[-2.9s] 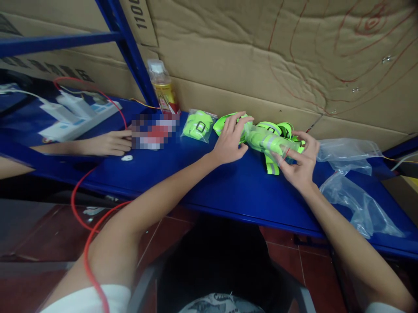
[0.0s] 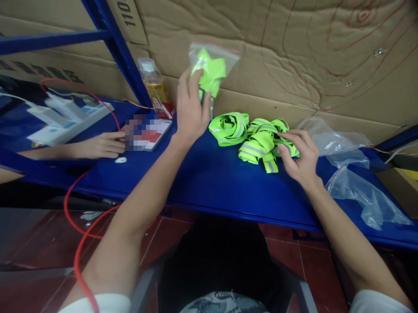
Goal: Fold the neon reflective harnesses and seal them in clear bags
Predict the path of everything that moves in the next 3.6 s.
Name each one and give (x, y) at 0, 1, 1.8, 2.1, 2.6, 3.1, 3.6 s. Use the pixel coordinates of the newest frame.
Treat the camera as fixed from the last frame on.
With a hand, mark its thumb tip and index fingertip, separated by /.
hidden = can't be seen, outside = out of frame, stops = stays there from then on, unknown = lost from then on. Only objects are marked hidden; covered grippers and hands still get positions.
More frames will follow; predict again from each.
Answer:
clear zip bag: (210, 72) (267, 133) (258, 138) (261, 138) (259, 137) (260, 139) (256, 139)
neon harness with black buckle: (209, 74) (259, 130) (257, 134) stops
left hand: (214, 97)/(204, 75) (264, 153)/(252, 155) (254, 147)/(252, 149) (256, 153)/(254, 153) (258, 156)/(256, 155) (250, 151)/(248, 153) (249, 147)/(248, 149)
right hand: (281, 146)/(279, 135) (263, 155)/(273, 151) (258, 157)/(256, 158) (258, 157)/(257, 158) (260, 156)/(259, 160) (267, 156)/(272, 161) (263, 155)/(266, 157)

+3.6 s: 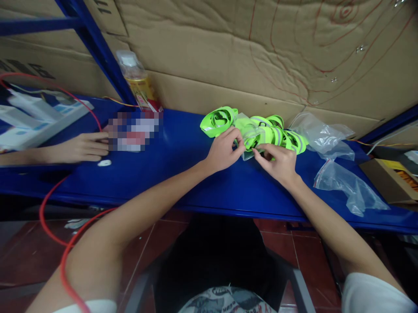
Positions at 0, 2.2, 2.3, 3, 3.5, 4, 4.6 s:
clear zip bag: (247, 136) hidden (201, 95) (179, 67) (343, 87) (312, 135) (322, 139)
neon harness with black buckle: (248, 132) (331, 118) (310, 129) (250, 129) (244, 128) (244, 128) hidden
coiled neon reflective harness: (219, 121) (219, 121) (219, 121) (219, 121) (207, 123) (223, 125) (222, 125)
right hand: (255, 151)/(258, 153) (319, 129)/(339, 109) (308, 135)/(315, 118) (240, 137)/(242, 118) (321, 107)/(346, 88) (314, 129)/(320, 129) (236, 146)/(240, 123)

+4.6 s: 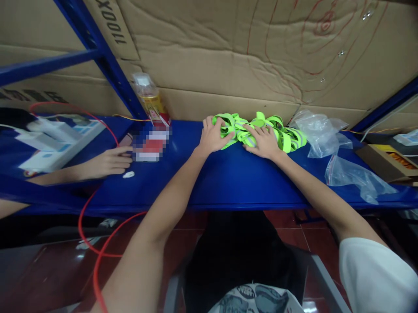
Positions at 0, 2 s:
coiled neon reflective harness: (229, 129) (230, 140)
left hand: (233, 138)/(226, 125) (216, 107)/(201, 99)
right hand: (243, 146)/(245, 126) (272, 118)/(257, 125)

